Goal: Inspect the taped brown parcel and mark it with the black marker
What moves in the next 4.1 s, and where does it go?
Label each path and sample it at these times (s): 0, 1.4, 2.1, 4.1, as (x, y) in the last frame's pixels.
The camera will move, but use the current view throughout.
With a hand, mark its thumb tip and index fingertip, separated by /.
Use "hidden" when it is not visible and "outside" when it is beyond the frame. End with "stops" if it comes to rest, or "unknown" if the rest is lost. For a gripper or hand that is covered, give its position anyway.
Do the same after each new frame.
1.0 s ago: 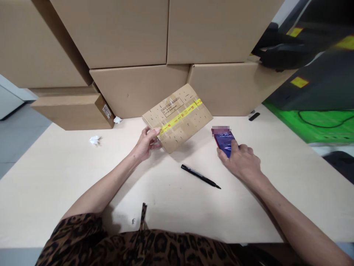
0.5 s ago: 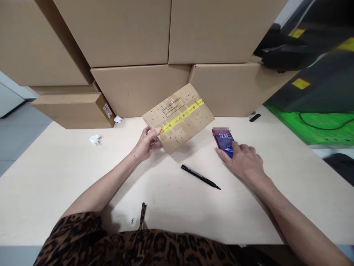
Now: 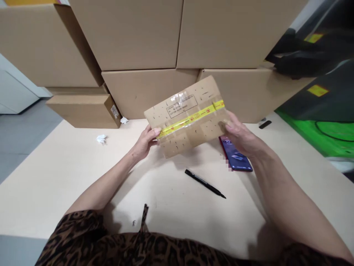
brown parcel with yellow tape: (187, 117) (195, 114) (194, 114) (181, 124)
left hand: (160, 128)/(162, 125) (160, 132)/(167, 121) (160, 131)/(166, 122) (138, 116)/(153, 113)
right hand: (219, 124)/(213, 112) (218, 125)/(216, 117) (217, 125)/(217, 119) unknown

